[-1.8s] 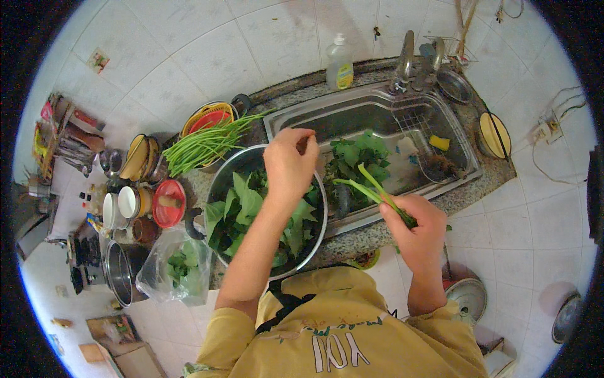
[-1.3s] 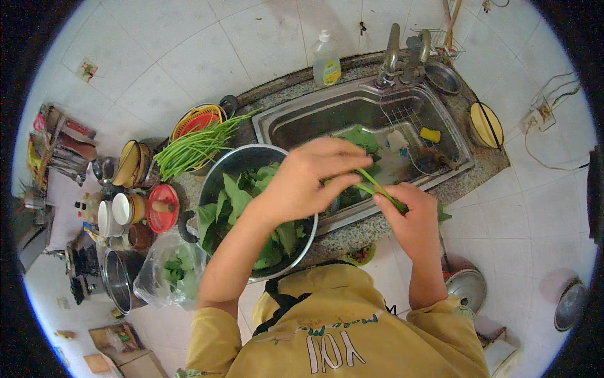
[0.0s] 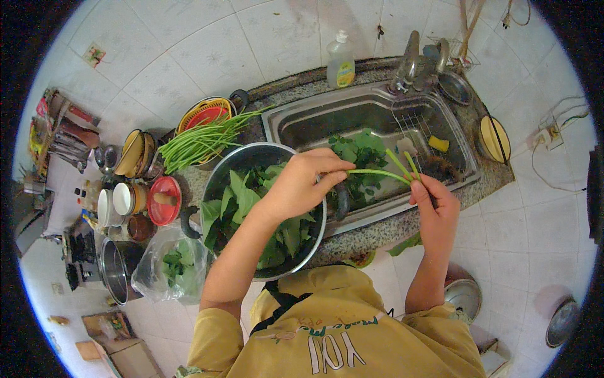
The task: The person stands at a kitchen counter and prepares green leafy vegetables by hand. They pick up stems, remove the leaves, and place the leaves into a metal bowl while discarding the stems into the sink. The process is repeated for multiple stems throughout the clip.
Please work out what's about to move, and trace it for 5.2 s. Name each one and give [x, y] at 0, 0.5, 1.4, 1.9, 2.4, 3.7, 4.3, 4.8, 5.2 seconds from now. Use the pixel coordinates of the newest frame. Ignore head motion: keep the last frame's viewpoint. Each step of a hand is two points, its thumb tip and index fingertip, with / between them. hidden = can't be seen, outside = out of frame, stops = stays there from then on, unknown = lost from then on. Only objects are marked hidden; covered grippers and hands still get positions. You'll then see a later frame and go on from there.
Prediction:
bunch of green stems: [410, 180] [395, 188] [413, 184] [404, 179] [405, 181] [321, 174] [281, 184] [246, 189] [236, 192]
large green leaf: [406, 245] [381, 242] [381, 231] [368, 226] [358, 243] [262, 240] [244, 256] [223, 268] [205, 251]
left hand: [343, 176]/[350, 167] [348, 147]/[346, 141] [345, 169]/[348, 158] [351, 133]/[349, 127] [351, 166]/[357, 148] [247, 246]/[247, 224] [236, 252]/[231, 247] [195, 246]/[193, 239] [185, 245]/[184, 240]
right hand: [413, 185]/[413, 179] [380, 189]/[385, 184] [395, 176]/[393, 172] [386, 169]/[384, 166] [426, 162]/[396, 147] [313, 168]/[316, 159] [268, 181]/[278, 178] [236, 191]/[243, 186] [228, 196]/[232, 191]

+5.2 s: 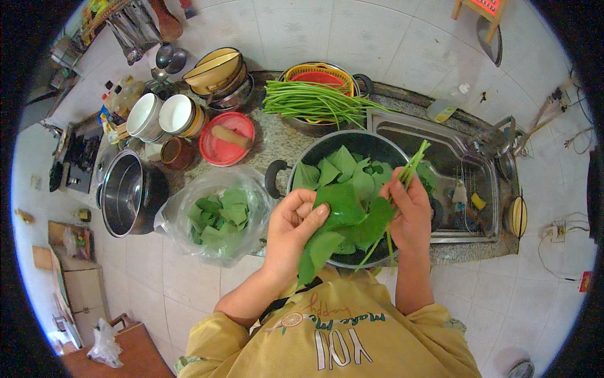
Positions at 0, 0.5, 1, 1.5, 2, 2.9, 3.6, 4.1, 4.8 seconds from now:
bunch of green stems: [404, 180] [406, 184] [413, 184] [415, 181] [405, 208] [425, 219] [418, 235] [437, 256] [478, 258]
large green leaf: [342, 223] [322, 217] [349, 231] [355, 221] [346, 221] [357, 213] [361, 210] [378, 211] [450, 232]
left hand: [324, 208]/[322, 202] [318, 208]/[311, 191] [318, 219]/[314, 198] [321, 223]/[319, 216] [332, 220]/[337, 211] [342, 235]/[349, 213] [340, 228]/[347, 222] [314, 169]/[319, 171] [464, 202]/[466, 196]
right hand: [396, 180]/[394, 176] [397, 181]/[400, 175] [404, 181]/[402, 178] [408, 182]/[399, 179] [369, 238]/[372, 197] [381, 226]/[385, 216] [373, 229]/[385, 215] [400, 234]/[407, 227] [455, 243]/[457, 237]

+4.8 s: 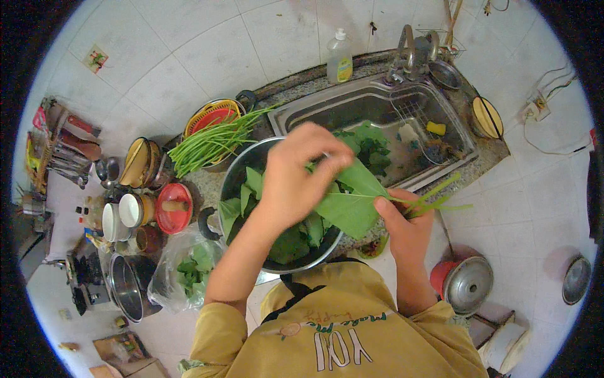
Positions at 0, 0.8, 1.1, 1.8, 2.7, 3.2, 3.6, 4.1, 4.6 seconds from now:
bunch of green stems: [420, 204] [430, 179] [436, 179] [421, 177] [461, 171] [428, 161] [377, 167] [316, 185] [289, 203]
large green leaf: [353, 198] [362, 183] [371, 179] [375, 168] [422, 143] [362, 158] [311, 212] [277, 236] [269, 246]
left hand: [343, 160]/[344, 152] [301, 103]/[300, 92] [346, 131]/[346, 118] [368, 181]/[371, 174] [356, 135]/[357, 126] [338, 172]/[340, 164] [250, 200]/[250, 191] [277, 256]/[249, 209] [224, 224]/[240, 223]
right hand: [375, 204]/[379, 196] [388, 184]/[389, 178] [398, 180]/[398, 177] [383, 171]/[384, 173] [439, 157]/[442, 157] [392, 164]/[393, 159] [347, 170]/[342, 164] [292, 190]/[290, 192] [275, 209]/[272, 209]

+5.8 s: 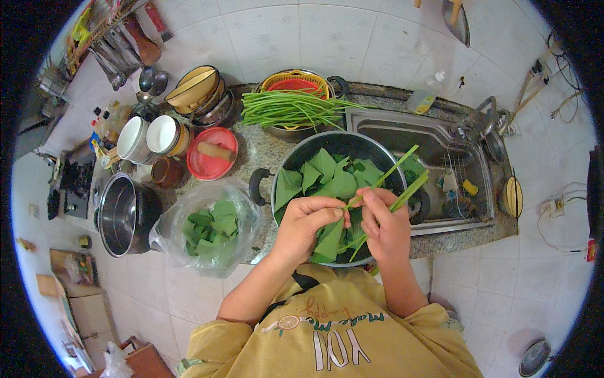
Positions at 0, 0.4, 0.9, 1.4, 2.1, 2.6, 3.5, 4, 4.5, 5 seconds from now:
bunch of green stems: [387, 206] [392, 205] [352, 210] [345, 209] [288, 96] hidden hidden hidden hidden hidden
large green leaf: [330, 236] [330, 218] hidden hidden hidden hidden hidden hidden hidden hidden
clear plastic bag of leaves: [208, 228] [208, 228] [208, 228] [208, 228] [208, 228] [208, 228] [220, 232] [221, 227] [218, 230] [219, 232]
left hand: [338, 212]/[347, 211] [331, 198]/[331, 194] [339, 177]/[346, 178] [343, 203]/[342, 199] [247, 226]/[252, 223] [258, 241]/[261, 236] [215, 267]/[196, 240] [210, 244]/[211, 236] [217, 250]/[202, 220] [211, 239]/[211, 224]
right hand: [368, 194]/[359, 194] [367, 199]/[361, 201] [339, 215]/[333, 227] [329, 217]/[330, 232] [281, 92]/[276, 87] [281, 101]/[280, 81] [252, 217]/[241, 200] [250, 217]/[245, 211] [241, 227]/[233, 200] [247, 223]/[246, 218]

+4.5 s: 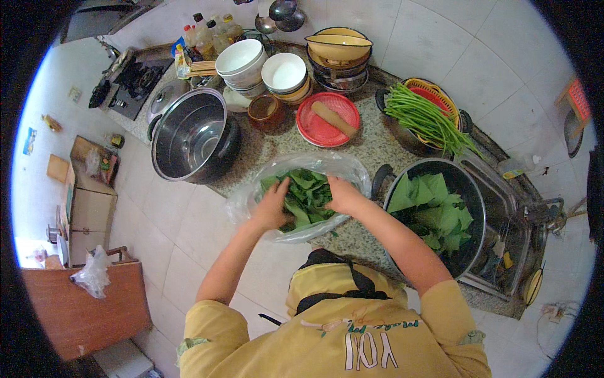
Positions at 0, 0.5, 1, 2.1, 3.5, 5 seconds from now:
clear plastic bag of leaves: [302, 198] [303, 200] [314, 188] stops
broad dark green leaf: hidden hidden hidden [331, 194] [325, 207] [451, 255]
left hand: [286, 216]/[285, 179] [285, 202]/[293, 188] [304, 180]/[318, 168] [319, 196]/[323, 184] [308, 177]/[315, 174] [440, 231]/[440, 202]
right hand: [325, 204]/[328, 175] [332, 203]/[332, 197] [341, 209]/[343, 198] [346, 199]/[346, 191] [354, 200]/[365, 170] [461, 267]/[480, 232]

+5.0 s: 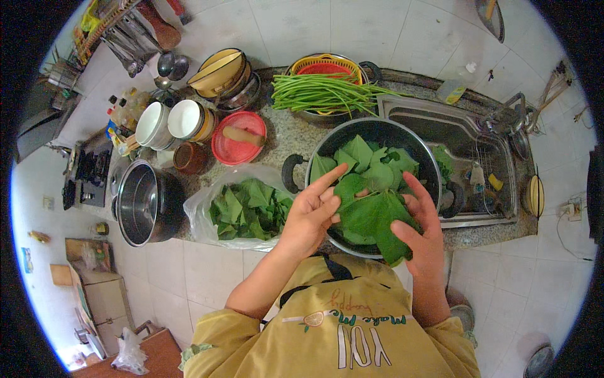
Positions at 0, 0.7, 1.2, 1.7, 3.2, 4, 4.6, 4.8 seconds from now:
broad dark green leaf: [376, 217] [380, 226] [359, 231] [362, 221] [405, 217] [406, 204] [393, 207] [391, 209]
left hand: [343, 199]/[344, 168] [361, 217]/[359, 186] [362, 221]/[363, 200] [356, 224]/[360, 197] [410, 215]/[409, 187] [417, 222]/[408, 177] [372, 194]/[373, 180] [361, 185]/[366, 175]
right hand: [392, 226]/[407, 177] [394, 217]/[413, 180] [371, 222]/[379, 192] [376, 218]/[381, 204] [480, 171]/[480, 164] [462, 169]/[462, 163] [416, 199]/[413, 190] [423, 193]/[417, 189]

